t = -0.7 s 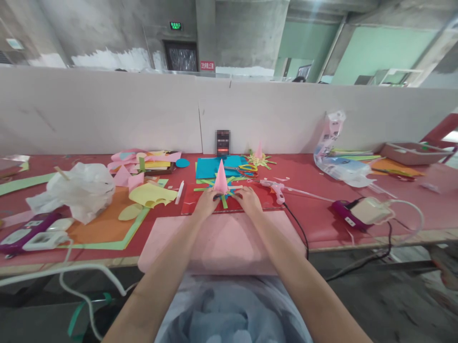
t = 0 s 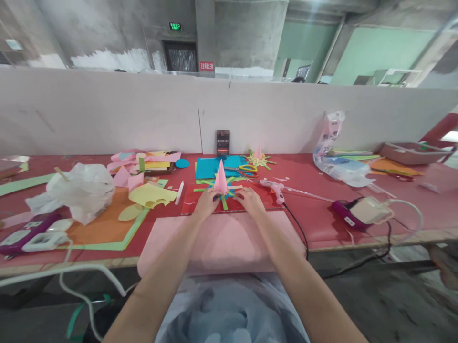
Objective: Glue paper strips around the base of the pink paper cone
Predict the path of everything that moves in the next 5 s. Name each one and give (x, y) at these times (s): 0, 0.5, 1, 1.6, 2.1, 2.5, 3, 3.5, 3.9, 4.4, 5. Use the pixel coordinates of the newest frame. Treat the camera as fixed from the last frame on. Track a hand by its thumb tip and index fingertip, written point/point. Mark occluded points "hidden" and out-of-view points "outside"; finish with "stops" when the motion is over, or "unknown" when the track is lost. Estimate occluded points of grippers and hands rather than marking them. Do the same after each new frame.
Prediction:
white pen: (180, 192) (180, 192) (180, 192) (180, 192) (180, 192) (179, 191) (182, 189) (194, 171) (231, 191) (235, 193) (246, 192)
left hand: (218, 198)/(223, 195) (218, 198)/(223, 195) (218, 198)/(224, 195) (219, 198)/(223, 195) (213, 191)/(216, 187) (194, 193)/(185, 189) (185, 195)/(187, 191) (195, 183)/(201, 178) (225, 198)/(234, 197) (225, 201)/(234, 203) (213, 193)/(213, 189)
right hand: (235, 196)/(234, 195) (237, 195)/(236, 196) (240, 195)/(237, 194) (241, 194)/(238, 195) (230, 198)/(227, 199) (232, 197)/(229, 197) (232, 196)/(229, 197) (232, 196)/(229, 197) (230, 198)/(226, 199) (233, 192)/(229, 195) (245, 184)/(243, 178)

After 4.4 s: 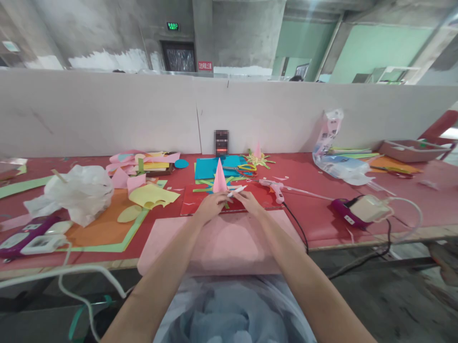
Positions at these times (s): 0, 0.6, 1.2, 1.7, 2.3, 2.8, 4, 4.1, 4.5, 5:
white pen: (234, 192) (246, 191) (241, 193) (241, 196) (241, 195) (243, 192) stops
left hand: (224, 201)/(233, 203) (212, 193)/(213, 189) (214, 196)/(216, 189) (216, 196)/(219, 192) (221, 197)/(222, 196) (220, 195)/(221, 196) (215, 193)/(216, 193) (213, 191)/(214, 191) (211, 190)/(211, 190) (204, 186)/(201, 185)
right hand: (233, 192)/(228, 195) (244, 184)/(242, 178) (234, 193)/(237, 191) (236, 192)/(238, 195) (236, 192)/(238, 195) (240, 184)/(232, 190) (232, 187)/(237, 192) stops

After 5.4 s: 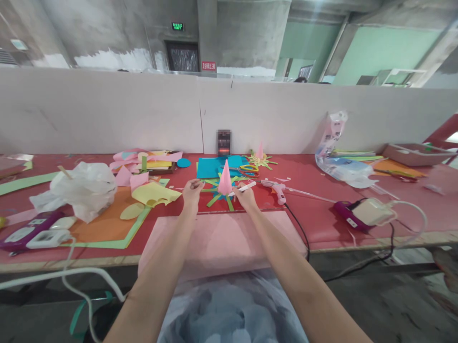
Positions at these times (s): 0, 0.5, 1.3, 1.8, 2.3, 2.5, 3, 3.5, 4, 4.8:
left hand: (203, 183)/(199, 181) (183, 183)/(183, 180) (207, 190)/(212, 185) (208, 195)/(214, 190) (203, 185)/(208, 185) (202, 185)/(207, 181) (196, 178)/(197, 181) (170, 182)/(187, 178) (188, 178)/(189, 173) (216, 194)/(217, 189)

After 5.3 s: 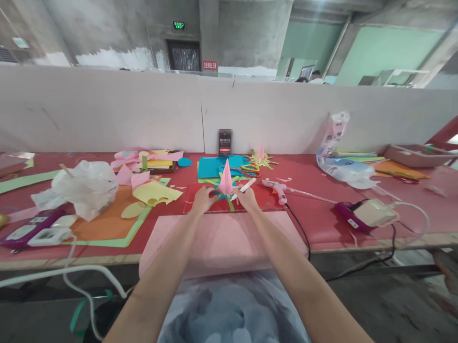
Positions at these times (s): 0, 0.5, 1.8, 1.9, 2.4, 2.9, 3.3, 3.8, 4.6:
white pen: (244, 189) (244, 188) (253, 190) (253, 190) (244, 191) stops
left hand: (217, 196)/(218, 190) (217, 195)/(218, 190) (217, 192)/(220, 190) (217, 194)/(222, 192) (218, 197)/(226, 197) stops
right hand: (235, 189)/(238, 195) (236, 188)/(239, 195) (246, 180)/(240, 182) (245, 179)/(239, 182) (234, 187)/(236, 191) (231, 189)/(236, 194) stops

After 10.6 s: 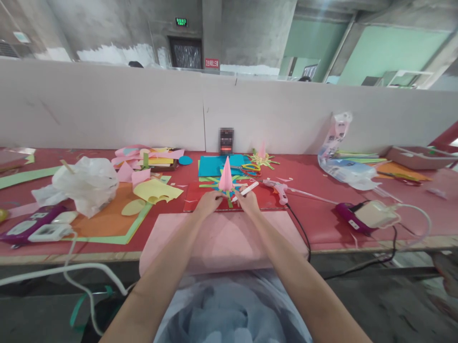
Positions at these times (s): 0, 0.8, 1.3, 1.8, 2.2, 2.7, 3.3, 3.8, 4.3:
left hand: (220, 198)/(228, 197) (222, 197)/(226, 193) (222, 197)/(226, 191) (224, 197)/(227, 197) (225, 198)/(229, 198) (225, 198)/(229, 198) (225, 198)/(229, 198) (223, 209)/(225, 201) (228, 219)/(228, 209)
right hand: (235, 191)/(241, 197) (244, 185)/(243, 193) (241, 185)/(241, 195) (235, 188)/(241, 196) (234, 190)/(240, 197) stops

